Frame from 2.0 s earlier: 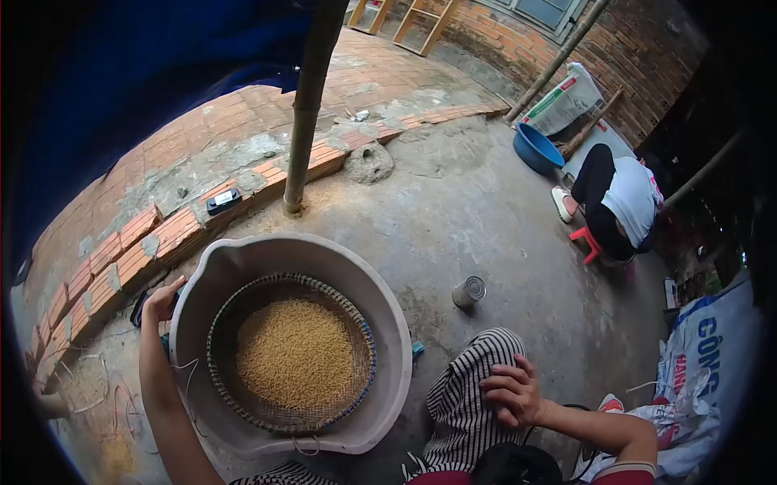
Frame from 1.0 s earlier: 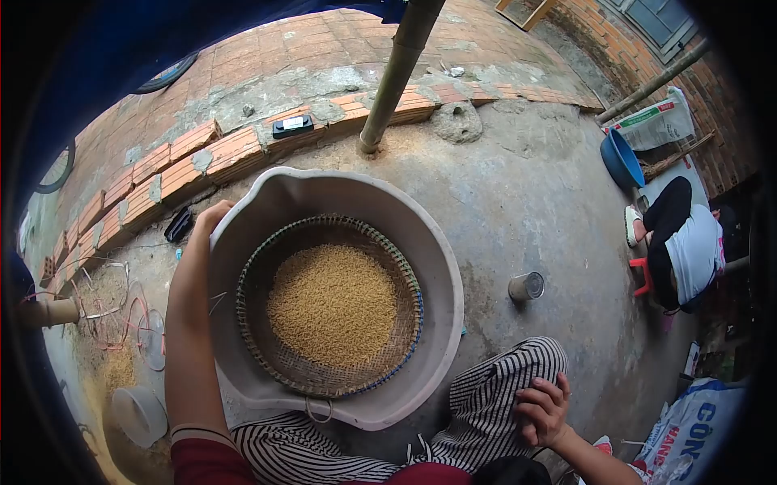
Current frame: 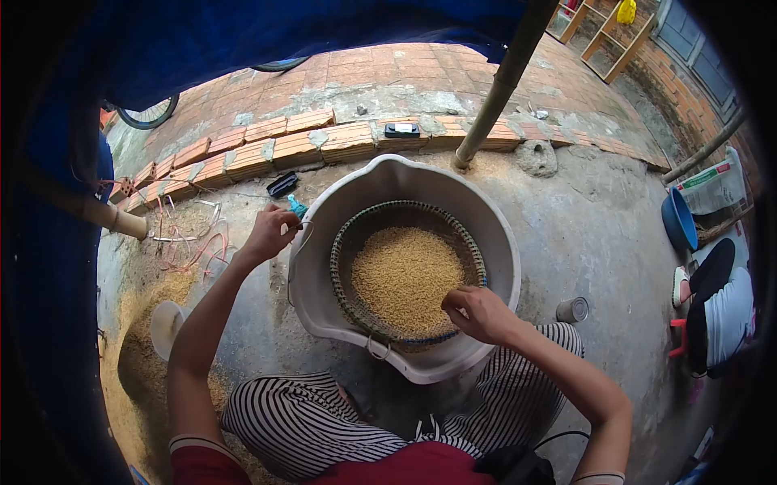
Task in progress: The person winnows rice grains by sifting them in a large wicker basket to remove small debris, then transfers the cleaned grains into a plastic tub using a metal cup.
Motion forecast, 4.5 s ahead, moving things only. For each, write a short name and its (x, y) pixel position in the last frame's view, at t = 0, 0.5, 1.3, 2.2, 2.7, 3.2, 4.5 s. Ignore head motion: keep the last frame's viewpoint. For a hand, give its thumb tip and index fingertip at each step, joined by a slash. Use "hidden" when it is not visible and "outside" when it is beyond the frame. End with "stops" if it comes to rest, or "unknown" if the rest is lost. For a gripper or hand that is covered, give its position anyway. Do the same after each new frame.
round woven wicker sieve basket: (408, 273) (407, 272) (410, 245) (410, 269) stops
metal tin can cup: (572, 310) (572, 310) (572, 310) (572, 310) (572, 310) (575, 312) (427, 235)
left hand: (294, 232)/(297, 228) (284, 217)/(289, 215) (333, 215)/(334, 198) (374, 256)/(371, 212) (416, 276)/(428, 264) (495, 252)/(498, 247) (415, 213)/(426, 224)
right hand: (454, 312)/(452, 307) (475, 282)/(474, 268) (489, 279)/(504, 250) (470, 306)/(477, 278) (543, 234)/(542, 226) (556, 296)/(577, 292) (457, 234)/(442, 236)

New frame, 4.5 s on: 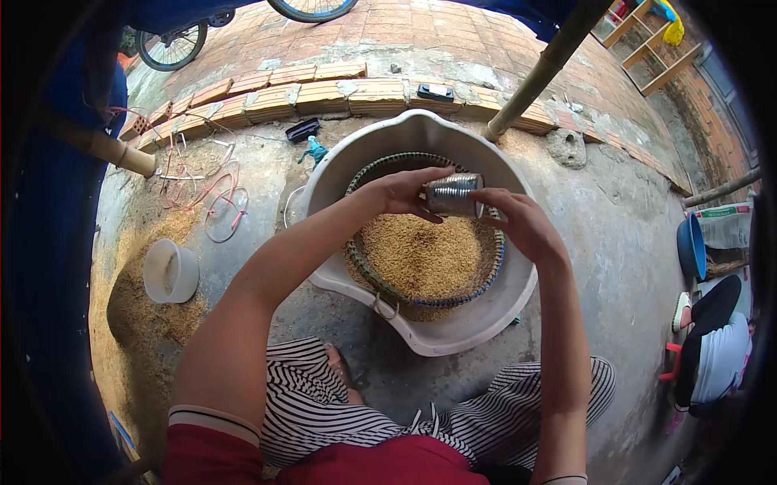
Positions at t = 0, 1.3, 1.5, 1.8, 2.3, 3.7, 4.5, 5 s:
metal tin can cup: (454, 195) (462, 229) (451, 235) (435, 243) (471, 219) (437, 239) (409, 198) (380, 184)
left hand: (448, 167)/(455, 183) (389, 257)/(398, 214) (409, 260)/(411, 223) (413, 254)/(414, 228) (383, 240)/(398, 203) (416, 253)/(436, 211) (367, 191)/(380, 165) (194, 276)/(175, 259)
right hand: (494, 193)/(475, 194) (450, 237)/(443, 219) (442, 250)/(434, 226) (424, 261)/(430, 220) (456, 232)/(446, 211) (425, 262)/(450, 217) (404, 217)/(430, 171) (377, 205)/(401, 150)

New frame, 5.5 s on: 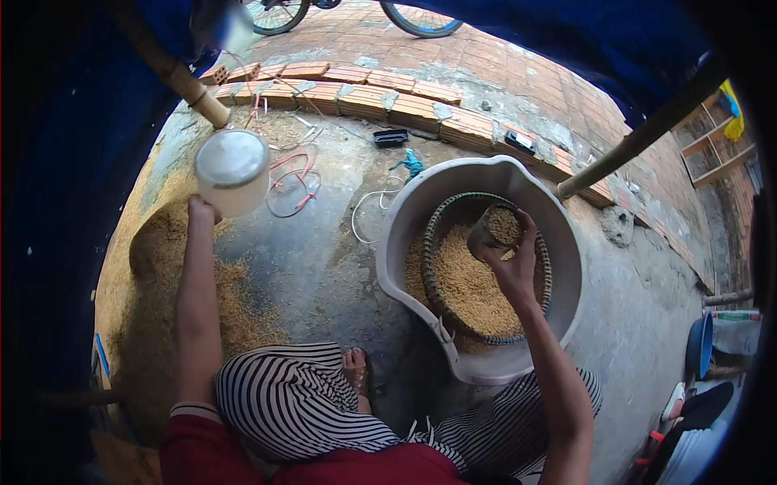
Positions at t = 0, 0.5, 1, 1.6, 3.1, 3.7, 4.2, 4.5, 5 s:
metal tin can cup: (495, 232) (525, 240) (419, 203) (333, 223) (533, 238) (523, 269) (502, 304) (492, 280) (497, 244)
small translucent white plastic tub: (232, 172) (326, 179) (357, 224) stops
left hand: (206, 184)/(214, 182) (322, 169)/(316, 161) (356, 251)/(347, 201) (325, 230)/(335, 202) (473, 245)/(489, 227) (446, 268)/(466, 245) (444, 308)/(460, 287) (472, 290)/(479, 268) (441, 287)/(458, 257)
right hand: (483, 244)/(520, 211) (515, 249)/(550, 223) (407, 227)/(446, 173) (439, 210)/(454, 177) (521, 249)/(518, 230) (508, 277)/(507, 261) (482, 310)/(486, 293) (472, 295)/(492, 262) (501, 300)/(514, 277)

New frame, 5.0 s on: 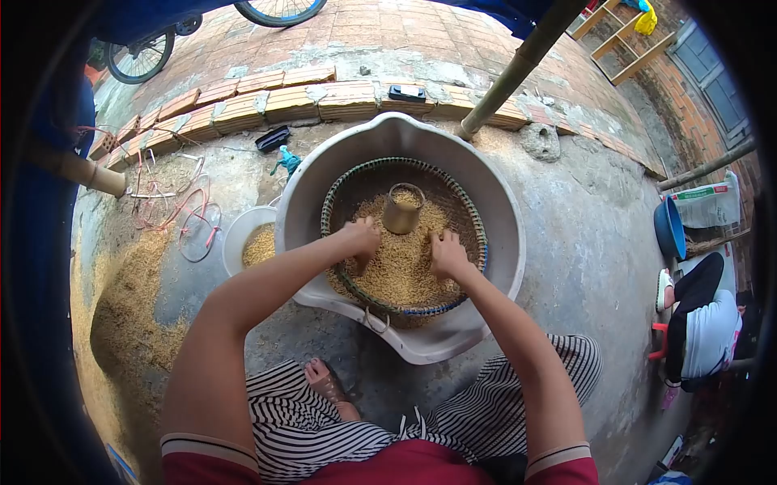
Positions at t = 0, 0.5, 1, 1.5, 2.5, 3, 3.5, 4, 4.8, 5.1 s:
left hand: (362, 274)/(370, 236) (388, 287)/(389, 271) (390, 200)/(391, 185) (373, 270)/(385, 252) (408, 216)/(406, 198) (366, 266)/(374, 234) (382, 256)/(389, 245) (381, 289)/(382, 259) (411, 201)/(411, 189) (386, 196)/(390, 190)
right hand: (433, 262)/(439, 234) (400, 279)/(405, 276) (438, 194)/(434, 186) (411, 267)/(406, 248) (417, 202)/(413, 199) (429, 264)/(434, 243) (410, 257)/(415, 239) (427, 274)/(431, 265) (424, 196)/(416, 190) (416, 220)/(413, 204)

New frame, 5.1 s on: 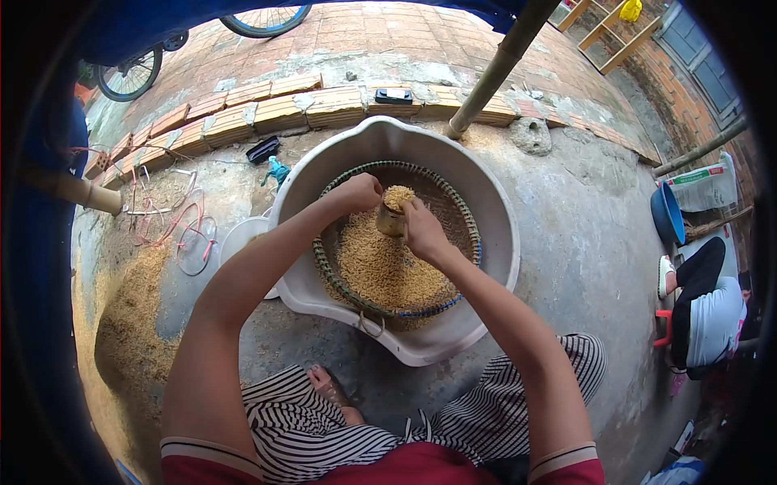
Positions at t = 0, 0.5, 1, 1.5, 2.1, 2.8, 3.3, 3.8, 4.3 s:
metal tin can cup: (395, 211) (404, 222) (402, 222) (402, 222) (404, 218) (323, 191) (226, 275) (231, 259) (226, 267)
left hand: (375, 200)/(380, 194) (376, 283)/(375, 254) (381, 295)/(388, 263) (401, 225)/(403, 207) (408, 236)/(401, 191) (322, 225)/(319, 150) (226, 267)/(232, 257) (230, 235)/(237, 242) (232, 243)/(234, 253)
right hand: (406, 222)/(403, 206) (412, 232)/(410, 226) (417, 283)/(420, 268) (417, 222)/(407, 216) (433, 258)/(429, 252) (400, 273)/(400, 271) (382, 272)/(383, 268) (392, 275)/(392, 268) (400, 273)/(400, 264)

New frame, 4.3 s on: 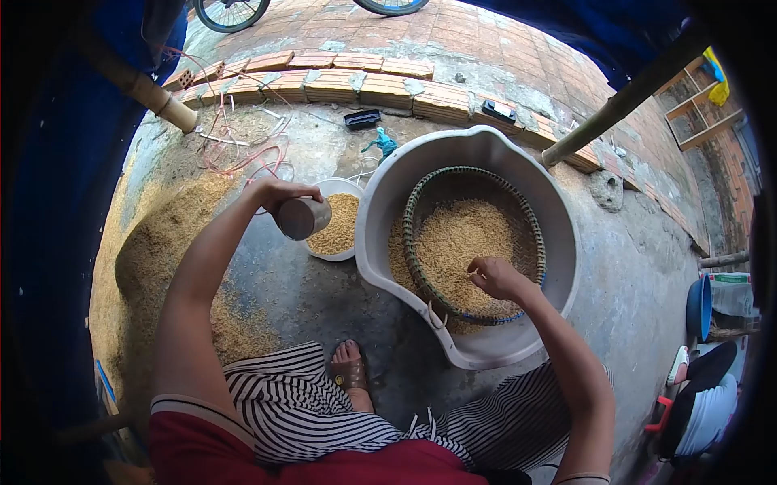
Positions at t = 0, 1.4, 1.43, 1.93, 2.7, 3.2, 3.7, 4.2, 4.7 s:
round woven wicker sieve basket: (474, 245) (480, 225) (482, 220) (497, 175) (477, 231) stops
metal tin can cup: (303, 216) (550, 242) (552, 239) (557, 232) (518, 243) (489, 274) (479, 245) (466, 237) (466, 237)
left hand: (322, 195)/(315, 206) (415, 216)/(421, 209) (417, 211)/(424, 202) (425, 178)/(430, 163) (459, 267)/(475, 224) (456, 285)/(465, 260) (484, 238)/(490, 222) (430, 274)/(435, 254) (456, 288)/(450, 280)
right hand: (472, 277)/(474, 269) (566, 242)/(549, 254) (567, 240)/(550, 249) (575, 235)/(572, 225) (507, 264)/(528, 227) (478, 288)/(506, 259) (482, 272)/(485, 260) (495, 275)/(504, 264) (460, 278)/(460, 285)

